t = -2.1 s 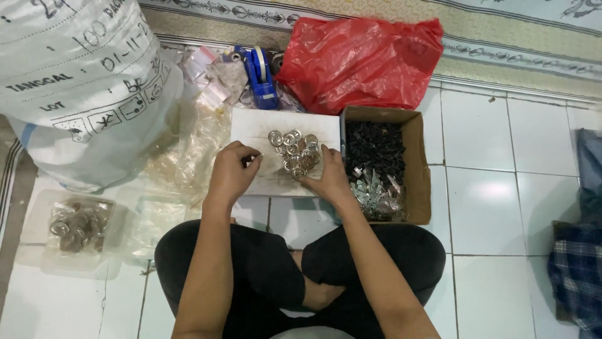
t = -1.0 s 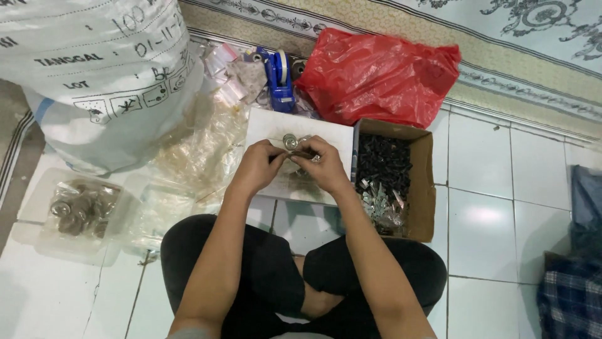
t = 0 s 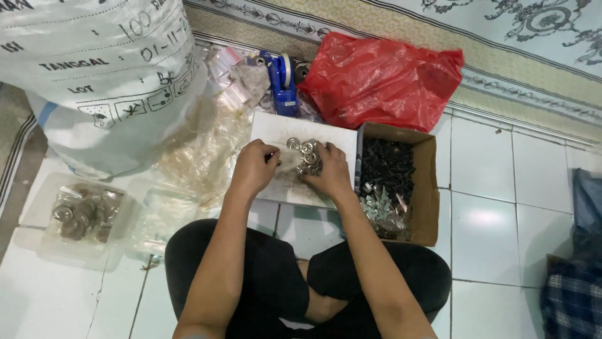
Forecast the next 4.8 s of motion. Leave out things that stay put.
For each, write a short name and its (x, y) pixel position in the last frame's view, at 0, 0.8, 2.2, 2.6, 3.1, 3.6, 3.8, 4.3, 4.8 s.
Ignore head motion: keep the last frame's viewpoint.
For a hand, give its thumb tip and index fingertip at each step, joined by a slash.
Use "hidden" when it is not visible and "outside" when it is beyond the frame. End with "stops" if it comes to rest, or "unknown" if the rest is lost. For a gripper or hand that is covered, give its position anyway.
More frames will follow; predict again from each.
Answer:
small clear plastic bag: (289, 160) (295, 158) (287, 155) (281, 158) (282, 158) (282, 160) (284, 161) (277, 162) (283, 156)
bunch of round metal discs: (306, 155) (313, 162) (295, 149) (306, 159) (300, 153) (299, 151) (302, 154) (286, 148) (288, 145)
left hand: (276, 156)/(278, 153) (283, 153)/(286, 150) (275, 148)/(276, 144) (268, 147)/(269, 144) (269, 147)/(269, 144) (267, 148)/(269, 145) (272, 150)/(273, 147) (273, 147)/(273, 146) (271, 153)/(274, 141)
right hand: (301, 179)/(316, 142) (321, 153)/(324, 146) (294, 151)/(298, 142) (304, 178)/(322, 165) (295, 166)/(312, 154) (305, 167)/(310, 158) (312, 161)/(315, 150) (277, 159)/(277, 151) (294, 153)/(288, 142)

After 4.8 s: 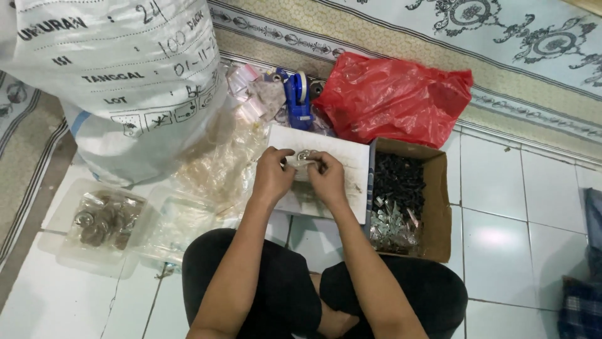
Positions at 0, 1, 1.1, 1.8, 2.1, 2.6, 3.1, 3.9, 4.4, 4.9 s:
bunch of round metal discs: (305, 157) (305, 161) (307, 161) (300, 162) (299, 166) (298, 165) (291, 161) (292, 162) (291, 164) (289, 158)
left hand: (289, 165)/(291, 153) (289, 160)/(287, 156) (291, 159)/(288, 156) (294, 158)/(293, 156) (289, 157)/(291, 154) (289, 154)/(291, 152) (281, 158)/(283, 150) (285, 158)/(287, 151) (288, 160)/(288, 154) (279, 152)/(281, 149)
right hand: (310, 165)/(304, 155) (320, 170)/(318, 160) (323, 169)/(320, 158) (312, 158)/(306, 149) (310, 164)/(304, 151) (303, 159)/(307, 152) (312, 165)/(305, 144) (328, 183)/(321, 173) (336, 174)/(331, 162) (299, 160)/(299, 138)

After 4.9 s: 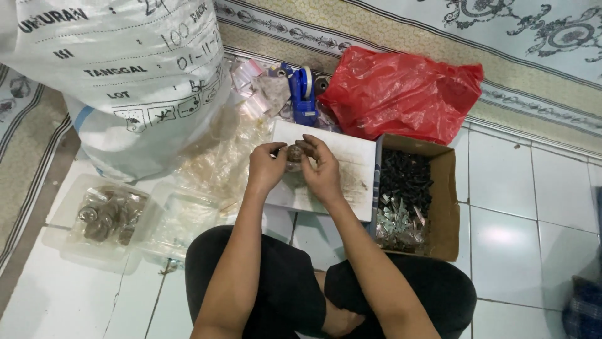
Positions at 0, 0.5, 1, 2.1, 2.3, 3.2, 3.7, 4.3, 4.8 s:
small clear plastic bag: (293, 160) (304, 166) (328, 166) (351, 201) (349, 189) (324, 181) (327, 181) (329, 177) (326, 182)
bunch of round metal discs: (293, 154) (304, 169) (326, 173) (350, 213) (347, 195) (326, 172) (329, 173) (329, 163) (324, 173)
left hand: (283, 148)/(284, 146) (300, 163)/(298, 148) (313, 165)/(312, 158) (347, 181)/(341, 166) (346, 173)/(341, 158) (314, 217)/(316, 200) (327, 187)/(321, 166) (321, 191)/(330, 167) (314, 210)/(318, 211)
right hand: (303, 156)/(304, 134) (311, 160)/(306, 155) (341, 162)/(342, 159) (362, 190)/(362, 179) (365, 185)/(362, 176) (334, 207)/(327, 190) (342, 215)/(333, 197) (339, 215)/(342, 210) (340, 212)/(341, 206)

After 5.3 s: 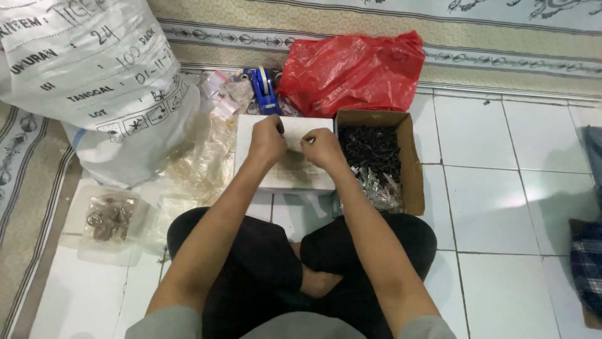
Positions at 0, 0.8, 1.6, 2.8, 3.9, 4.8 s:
small clear plastic bag: (293, 151) (281, 134) (281, 150) (285, 152) (283, 148) (276, 149)
bunch of round metal discs: (293, 160) (276, 117) (280, 137) (282, 142) (282, 143) (275, 143)
left hand: (278, 138)/(281, 132) (270, 151)/(279, 148) (274, 203)/(278, 185) (274, 152)/(277, 153) (293, 170)/(288, 149) (292, 170)/(287, 153)
right hand: (305, 141)/(303, 138) (300, 151)/(297, 146) (300, 189)/(294, 176) (298, 143)/(297, 147) (294, 142)/(297, 149) (277, 143)/(278, 140)

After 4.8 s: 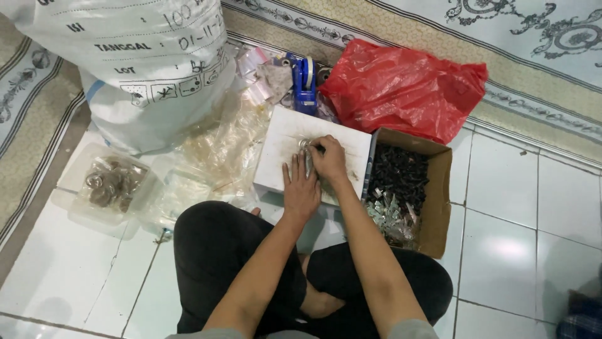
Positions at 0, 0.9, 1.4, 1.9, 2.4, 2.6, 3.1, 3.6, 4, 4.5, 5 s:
small clear plastic bag: (307, 154) (315, 156) stops
bunch of round metal discs: (307, 148) (315, 149) stops
right hand: (309, 148)/(310, 145) (328, 119)/(331, 121) (321, 101)/(322, 100) (313, 95)/(314, 95) (319, 103)/(326, 109) (318, 105)/(325, 111) (316, 104)/(323, 108) (321, 110)/(326, 111) (318, 113)/(327, 114) (326, 124)/(329, 118) (319, 149)/(323, 146)

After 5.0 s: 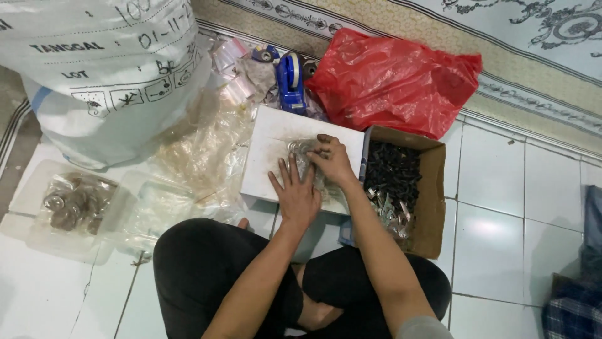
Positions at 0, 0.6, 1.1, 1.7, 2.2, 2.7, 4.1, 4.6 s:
small clear plastic bag: (305, 158) (306, 158) (305, 160) (318, 162) (314, 178) stops
bunch of round metal discs: (304, 153) (305, 151) (305, 151) (322, 157) (319, 174) stops
left hand: (314, 188)/(313, 163) (313, 189)/(313, 164) (313, 195)/(312, 160) (302, 151)/(310, 146) (308, 171)/(312, 167) (301, 181)/(301, 171) (309, 197)/(305, 167) (305, 206)/(311, 181)
right hand: (307, 154)/(310, 150) (306, 152)/(320, 138) (348, 168)/(348, 164) (344, 160)/(335, 156) (332, 175)/(336, 174) (334, 177)/(336, 179) (316, 194)/(322, 167) (312, 193)/(311, 173)

